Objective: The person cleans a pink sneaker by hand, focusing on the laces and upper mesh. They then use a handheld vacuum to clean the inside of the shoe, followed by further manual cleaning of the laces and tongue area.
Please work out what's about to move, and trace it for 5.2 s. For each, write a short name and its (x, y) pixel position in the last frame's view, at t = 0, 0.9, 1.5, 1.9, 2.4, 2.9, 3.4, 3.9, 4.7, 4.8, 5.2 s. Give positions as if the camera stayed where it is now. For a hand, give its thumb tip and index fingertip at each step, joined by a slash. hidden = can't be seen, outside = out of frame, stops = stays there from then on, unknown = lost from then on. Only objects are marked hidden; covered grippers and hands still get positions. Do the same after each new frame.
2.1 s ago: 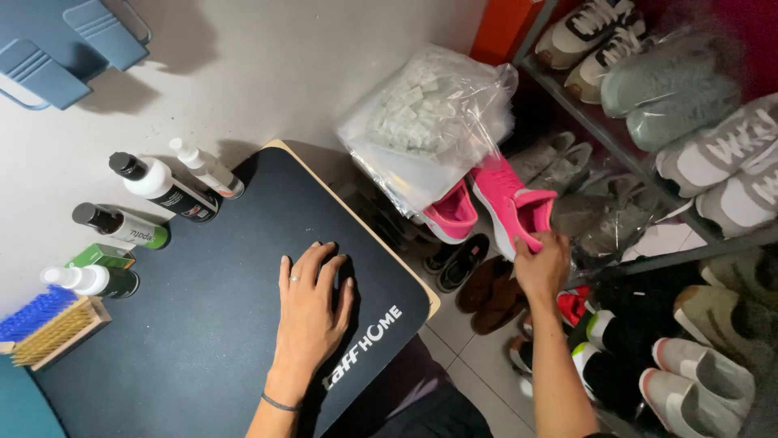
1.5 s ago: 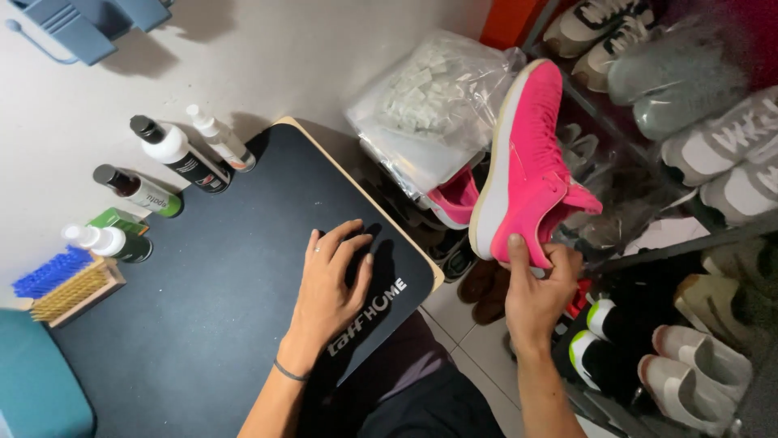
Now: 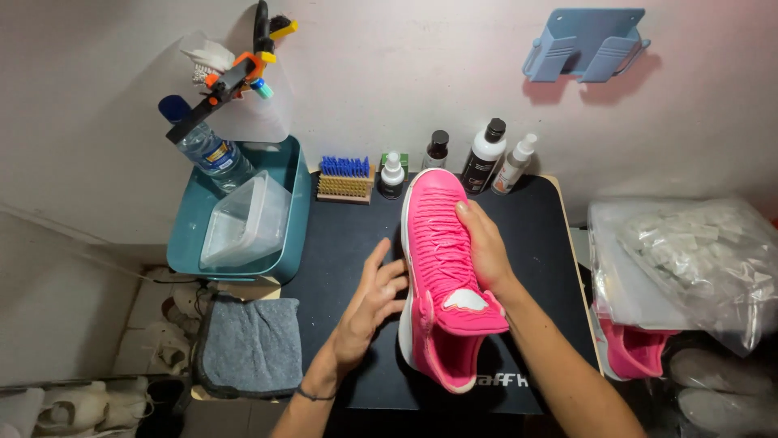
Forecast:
pink sneaker with white sole: (446, 280) (435, 284) (422, 282) (410, 282) (409, 283) (422, 280) (431, 287) (435, 295) (448, 303) stops
left hand: (389, 284)/(386, 238) (430, 199)/(432, 218) (411, 191)/(426, 190) (412, 194)/(425, 184) (419, 204)/(423, 190) (417, 199)/(419, 189) (406, 192)/(421, 181) (423, 201)/(432, 189) (430, 220)/(448, 212) (436, 223)/(449, 213) (431, 225)/(432, 212)
right hand: (457, 203)/(440, 209) (457, 214)/(442, 207) (470, 211)/(445, 201) (444, 226)/(438, 195) (463, 215)/(441, 189) (436, 237)/(445, 192) (455, 238)/(457, 210) (464, 214)/(462, 188) (441, 208)/(433, 202) (442, 209)/(434, 202) (444, 216)/(443, 200)

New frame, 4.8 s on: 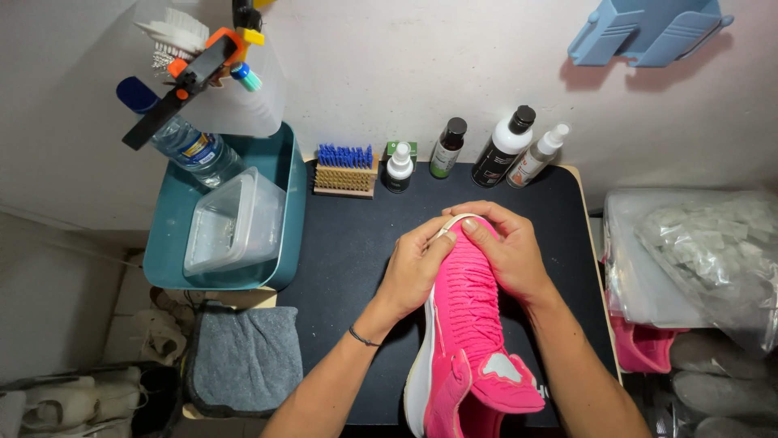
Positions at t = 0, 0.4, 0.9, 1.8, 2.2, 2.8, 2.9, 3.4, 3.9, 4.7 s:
left hand: (454, 235)/(468, 222) (448, 238)/(448, 221) (460, 237)/(459, 226) (454, 239)/(452, 225) (465, 249)/(456, 224) (458, 258)/(448, 227) (456, 255)/(446, 226) (452, 232)/(446, 213) (454, 233)/(447, 228) (455, 239)/(448, 231)
right hand: (461, 218)/(450, 209) (461, 225)/(460, 205) (462, 224)/(460, 212) (458, 229)/(458, 214) (461, 246)/(460, 216) (463, 262)/(459, 215) (462, 260)/(459, 216) (464, 230)/(455, 204) (474, 222)/(461, 206) (463, 232)/(454, 223)

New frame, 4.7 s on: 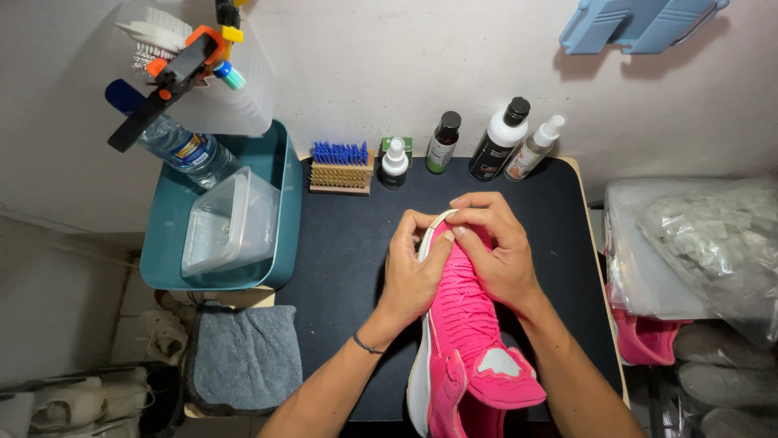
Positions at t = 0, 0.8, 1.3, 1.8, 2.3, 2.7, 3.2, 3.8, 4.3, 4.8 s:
left hand: (450, 234)/(444, 226) (451, 235)/(443, 226) (448, 235)/(443, 228) (441, 220)/(446, 218) (425, 226)/(432, 225) (444, 244)/(437, 224) (441, 238)/(426, 234) (440, 239)/(436, 237) stops
right hand: (458, 226)/(449, 217) (466, 219)/(453, 221) (460, 223)/(440, 231) (464, 221)/(472, 212) (446, 228)/(456, 220) (453, 224)/(460, 218) (456, 224)/(441, 221) (448, 233)/(444, 227) (452, 228)/(449, 227) (452, 230)/(450, 224)

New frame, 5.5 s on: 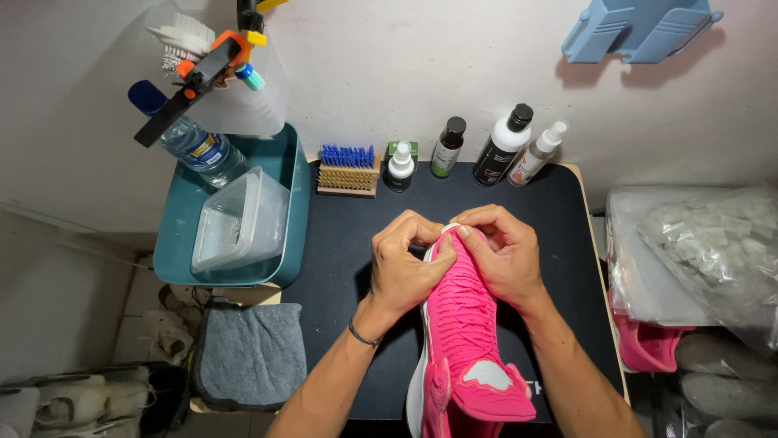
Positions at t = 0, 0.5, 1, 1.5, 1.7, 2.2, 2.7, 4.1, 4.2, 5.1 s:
pink sneaker with white sole: (466, 335) (464, 333) (470, 329) (469, 318) (466, 316) (468, 318) (464, 320) (459, 321) (457, 324) (441, 317)
left hand: (450, 236)/(438, 240) (450, 235)/(441, 238) (450, 234)/(446, 220) (468, 235)/(478, 258) (467, 239)/(469, 261) (469, 246)/(478, 257) (451, 249)/(464, 237) (447, 235)/(449, 229) (447, 231)/(450, 229) (430, 224)/(434, 235)
right hand: (459, 227)/(459, 223) (459, 226)/(459, 221) (470, 215)/(471, 210) (496, 202)/(495, 194) (472, 217)/(479, 194) (463, 233)/(473, 209) (462, 234)/(473, 209) (474, 215)/(464, 206) (475, 212)/(461, 206) (462, 213)/(449, 212)

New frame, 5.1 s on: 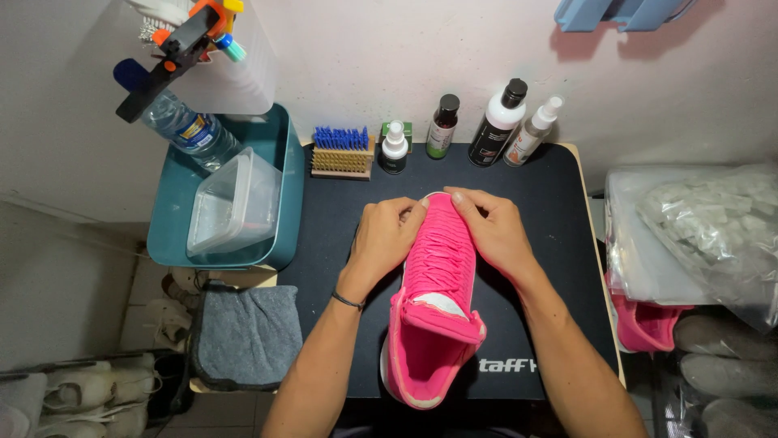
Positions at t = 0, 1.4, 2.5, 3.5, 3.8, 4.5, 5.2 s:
pink sneaker with white sole: (435, 296) (435, 298) (433, 302) (434, 305) (434, 307) (429, 323) (420, 314)
left hand: (423, 203)/(427, 214) (406, 223)/(405, 226) (408, 367)/(404, 353) (343, 267)/(333, 254) (370, 260)/(377, 275) (317, 319)/(347, 245) outside
right hand: (456, 191)/(443, 191) (452, 204)/(445, 201) (461, 340)/(465, 329) (532, 254)/(527, 279) (504, 291)/(497, 276) (423, 326)/(425, 323) outside

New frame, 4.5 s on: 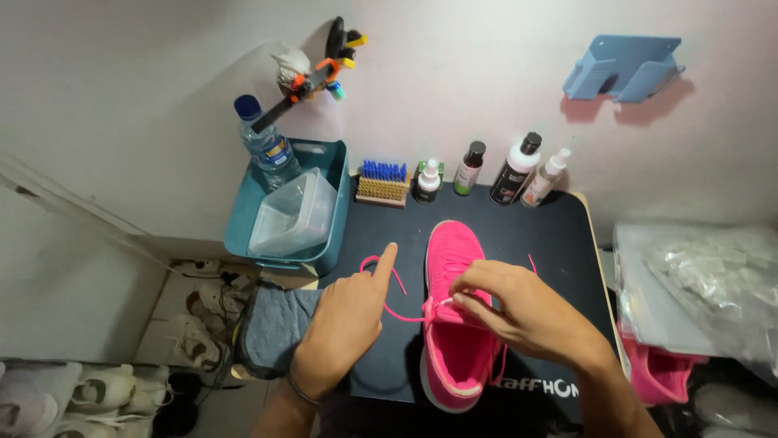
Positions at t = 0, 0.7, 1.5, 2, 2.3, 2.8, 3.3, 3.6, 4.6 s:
black shoe tree with metal rod: hidden outside outside outside (316, 103) (456, 204) (524, 248) (549, 283) (521, 302)
left hand: (358, 307)/(390, 247) (174, 28)/outside (219, 13)/outside (232, 32)/outside (278, 151)/(315, 80) (462, 218)/(475, 219) (455, 307)/(455, 293) (476, 293)/(452, 295) (447, 336)/(439, 268)
right hand: (455, 303)/(456, 304) outside outside outside (486, 253)/(474, 214) (479, 312)/(506, 229) (522, 288)/(538, 244) (549, 318)/(549, 255) (515, 334)/(541, 302)

